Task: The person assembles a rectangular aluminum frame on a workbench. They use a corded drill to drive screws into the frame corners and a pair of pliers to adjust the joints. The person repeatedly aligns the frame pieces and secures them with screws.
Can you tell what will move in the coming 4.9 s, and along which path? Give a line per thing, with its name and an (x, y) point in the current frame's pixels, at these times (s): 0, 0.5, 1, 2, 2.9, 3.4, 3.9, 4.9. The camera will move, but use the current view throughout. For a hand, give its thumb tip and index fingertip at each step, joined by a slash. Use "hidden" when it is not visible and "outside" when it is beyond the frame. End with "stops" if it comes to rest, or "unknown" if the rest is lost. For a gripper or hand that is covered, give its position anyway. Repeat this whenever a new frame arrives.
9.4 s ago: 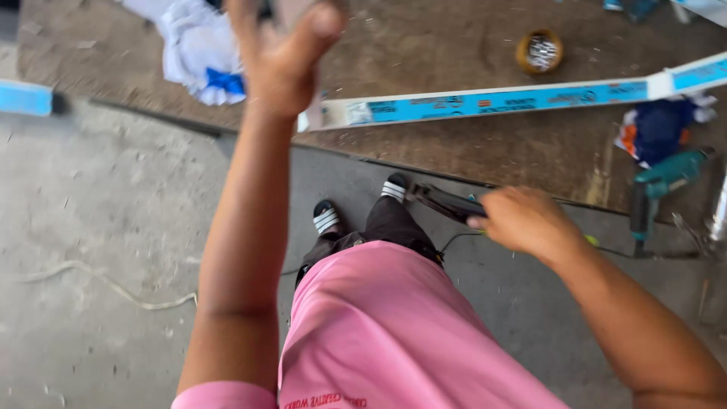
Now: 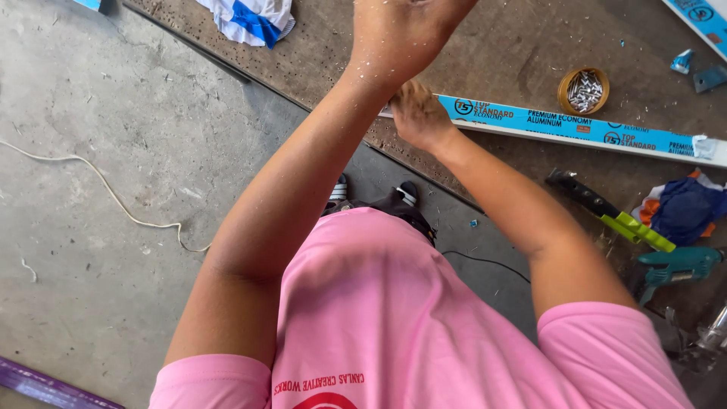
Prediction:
aluminum frame strip with blue film: hidden hidden (588, 120) (585, 145) (558, 123) (545, 132) (552, 124) (482, 125)
teal corded drill: (676, 267) (676, 267) (676, 267) (676, 267) (676, 267) (689, 270) (646, 231) (468, 74)
small scrap of blue film: hidden hidden hidden hidden (567, 290) (560, 262) stops
right hand: (397, 104)/(394, 101) (402, 96)/(395, 89) (451, 93)/(450, 88) (395, 80)/(417, 87) (555, 286)/(564, 280) (623, 266)/(701, 290) unknown

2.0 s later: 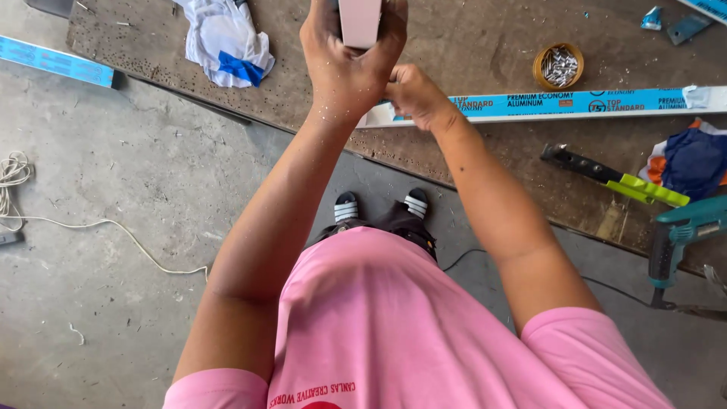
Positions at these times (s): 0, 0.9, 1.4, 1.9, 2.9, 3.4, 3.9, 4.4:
aluminum frame strip with blue film: (534, 106) (532, 97) (529, 110) (532, 101) (464, 115) (512, 110) stops
teal corded drill: (691, 224) (691, 224) (713, 218) (650, 186) (421, 67) stops
small scrap of blue film: hidden (586, 261) (573, 234) (573, 234) (573, 234) (573, 234) hidden hidden
left hand: (392, 4)/(364, 14) (388, 109)/(374, 79) (354, 106)/(352, 92) (369, 134)/(368, 110) (365, 130)/(364, 97) (372, 133)/(369, 95) stops
right hand: (367, 89)/(389, 92) (572, 259)/(582, 252) (644, 228)/outside unknown

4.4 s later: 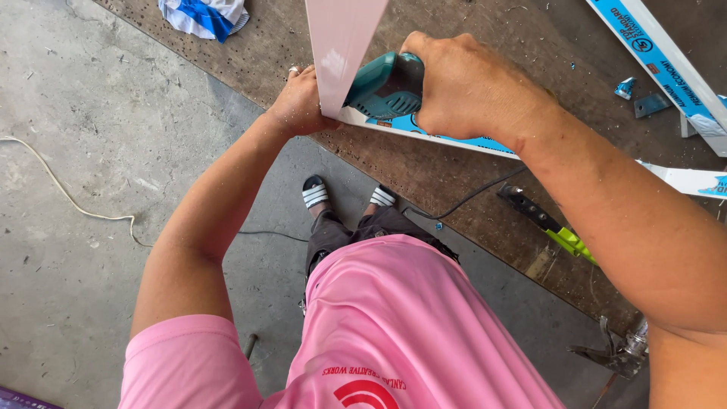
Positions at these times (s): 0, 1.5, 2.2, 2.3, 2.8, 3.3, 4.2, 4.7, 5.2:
aluminum frame strip with blue film: (477, 144) (466, 146) (460, 145) (460, 145) (461, 142) (455, 143) (560, 138) (535, 145) (496, 141)
black rivet pliers with lime green handles: (550, 226) (550, 226) (550, 226) (550, 226) (550, 226) (550, 226) (550, 226) (535, 226) (394, 166)
teal corded drill: (390, 86) (389, 107) (389, 114) (389, 116) (382, 112) (391, 105) (469, 58) stops
left hand: (338, 127)/(338, 87) (338, 126)/(341, 96) (338, 127)/(337, 99) (337, 125)/(335, 98) (336, 123)/(339, 96) (331, 130)/(326, 112) (320, 81)/(317, 12) (356, 116)/(349, 73) (333, 125)/(334, 84)
right hand: (435, 108)/(407, 73) (435, 123)/(404, 86) (431, 125)/(407, 97) (433, 125)/(406, 97) (433, 123)/(398, 95) (429, 120)/(396, 75) (550, 141)/(573, 119) (518, 229)/(544, 210) (378, 171)/(378, 169)

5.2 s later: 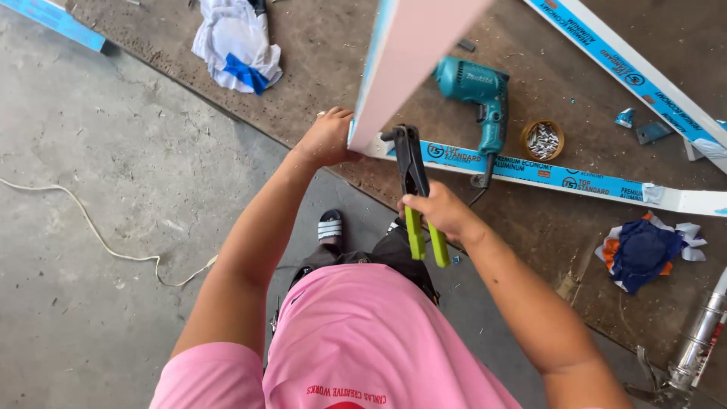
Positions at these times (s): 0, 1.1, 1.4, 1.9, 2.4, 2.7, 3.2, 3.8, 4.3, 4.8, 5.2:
aluminum frame strip with blue film: (511, 169) (502, 169) (503, 170) (505, 171) (509, 170) (508, 170) (510, 168) (517, 170) (593, 169) (565, 175) (579, 167)
black rivet pliers with lime green handles: (418, 195) (388, 190) (376, 192) (376, 195) (393, 190) (388, 193) (406, 191) (421, 206) (652, 344) (582, 242) (584, 239)
left hand: (359, 161)/(359, 126) (358, 160)/(361, 124) (358, 162)/(361, 122) (357, 161)/(359, 124) (360, 160)/(360, 123) (358, 161)/(361, 123) (360, 158)/(359, 120) (358, 164)/(354, 129) (375, 125)/outside (326, 73)/(332, 13) (341, 102)/(346, 31)
right hand: (403, 201)/(403, 198) (398, 191)/(420, 201) (381, 189)/(390, 197) (378, 195)/(392, 205) (391, 192)/(413, 202) (377, 190)/(389, 195) (386, 187)/(407, 193) (400, 214)/(421, 226) (646, 362)/(625, 304) (548, 230)/(565, 222) (574, 159)/(570, 153)

